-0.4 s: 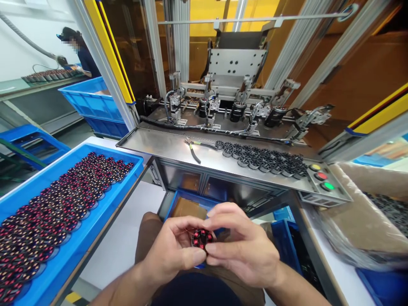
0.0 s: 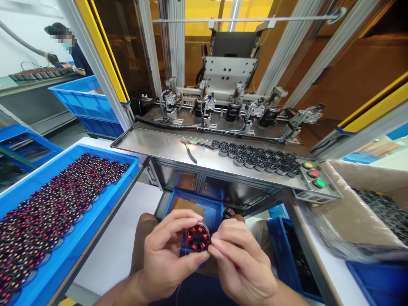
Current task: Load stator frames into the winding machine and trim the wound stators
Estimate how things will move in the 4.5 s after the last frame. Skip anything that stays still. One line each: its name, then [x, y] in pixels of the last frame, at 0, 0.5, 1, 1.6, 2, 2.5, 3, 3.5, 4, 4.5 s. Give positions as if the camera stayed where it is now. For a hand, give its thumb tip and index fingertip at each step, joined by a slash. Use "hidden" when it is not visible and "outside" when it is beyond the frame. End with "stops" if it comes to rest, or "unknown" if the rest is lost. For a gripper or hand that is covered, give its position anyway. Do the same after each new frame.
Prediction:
red wire-wound stator: [198, 238] [197, 226] [198, 221] [202, 230] [203, 229] [202, 229] [208, 241] [208, 237] [205, 246] [201, 236]
left hand: [206, 256]/[198, 225] [203, 256]/[194, 212] [188, 236]/[197, 218] [197, 238]/[203, 227] [205, 245]/[196, 221] [199, 241]/[193, 221] [202, 234]/[214, 236] [203, 244]/[207, 223] [181, 242]/[194, 225] [186, 243]/[189, 218]
right hand: [219, 248]/[213, 245] [214, 232]/[209, 234] [215, 222]/[211, 231] [217, 233]/[213, 237] [213, 218]/[212, 233] [213, 218]/[212, 232] [225, 246]/[218, 248] [219, 255]/[219, 236] [222, 238]/[216, 245] [224, 229]/[220, 241]

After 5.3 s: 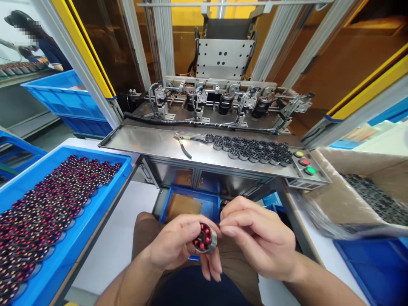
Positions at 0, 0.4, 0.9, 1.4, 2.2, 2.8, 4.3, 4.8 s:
red wire-wound stator: [205, 238] [207, 227] [194, 208] [205, 222] [200, 218] [196, 220] [133, 225] [142, 224]
left hand: [201, 223]/[222, 240] [207, 245]/[205, 213] [196, 227]/[192, 199] [203, 240]/[194, 196] [200, 231]/[200, 207] [191, 233]/[199, 213] [138, 235]/[132, 217] [145, 231]/[141, 213]
right hand: [228, 226]/[222, 233] [225, 218]/[221, 224] [206, 227]/[208, 240] [221, 232]/[199, 226] [214, 224]/[215, 229] [223, 232]/[225, 217] [180, 152]/[188, 138] [191, 147]/[190, 145]

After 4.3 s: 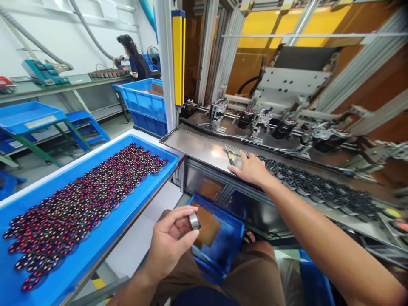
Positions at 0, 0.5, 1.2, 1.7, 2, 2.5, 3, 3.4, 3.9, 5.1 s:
red wire-wound stator: [194, 222] [203, 224] [233, 229] [231, 231] [228, 230] [228, 232] [228, 234] [228, 236] [233, 242] [236, 237]
green-handled wire cutters: [232, 156] [241, 159] [251, 280] [250, 276] [248, 274] [248, 276] [246, 273] [246, 272] [249, 272] [268, 291]
left hand: [197, 233]/[194, 214] [206, 232]/[202, 213] [234, 238]/[231, 217] [232, 241]/[230, 220] [230, 240]/[228, 220] [224, 235]/[228, 226] [223, 237]/[228, 229] [224, 241]/[230, 231] [226, 251]/[235, 240] [221, 244]/[241, 237]
right hand: [229, 166]/[239, 154] [247, 165]/[242, 162] outside/[246, 255] [258, 297]/[245, 251] [253, 288]/[241, 250] [256, 295]/[249, 249] [253, 293]/[246, 247] [251, 287]/[240, 247] [254, 290]/[245, 246] outside/[258, 266]

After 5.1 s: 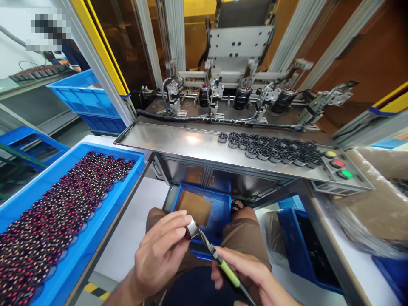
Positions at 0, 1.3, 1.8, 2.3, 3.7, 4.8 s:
red wire-wound stator: [191, 228] [173, 226] [177, 230] [92, 204] hidden hidden
green-handled wire cutters: [224, 269] [231, 241] [221, 200] [215, 172] [184, 137] hidden
left hand: [183, 236]/[187, 230] [162, 240]/[167, 204] [170, 246]/[168, 205] [101, 207]/[92, 194] [226, 146]/[220, 146] unknown
right hand: outside/[213, 249] [237, 270]/[221, 231] unknown

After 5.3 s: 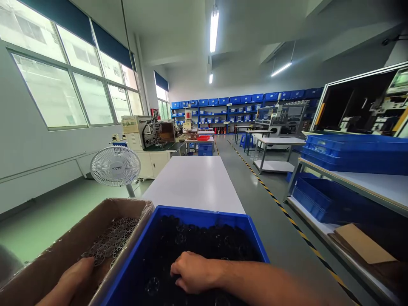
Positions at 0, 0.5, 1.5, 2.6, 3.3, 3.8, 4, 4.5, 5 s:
right hand: [179, 287]/[173, 280] [177, 281]/[171, 274] outside outside outside outside outside [158, 270]/[155, 261] outside

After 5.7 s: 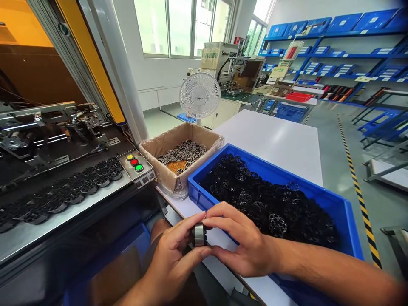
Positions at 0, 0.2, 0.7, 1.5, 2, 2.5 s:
silver metal stator core: [199, 235] [199, 237] [199, 238] [191, 209] [205, 229] [204, 231]
black plastic stator frame: [192, 237] [192, 238] [201, 244] [204, 239] stops
black plastic stator frame: [205, 235] [206, 237] [196, 232] [191, 208] [203, 224] [203, 226]
left hand: [208, 249]/[206, 215] [209, 252]/[206, 216] [201, 250]/[195, 208] [195, 215]/[191, 204] [205, 245]/[202, 220] [200, 241]/[203, 225]
right hand: [215, 245]/[204, 228] [213, 241]/[205, 228] [211, 249]/[199, 223] [215, 210]/[211, 193] [213, 233]/[201, 222] [211, 239]/[200, 226]

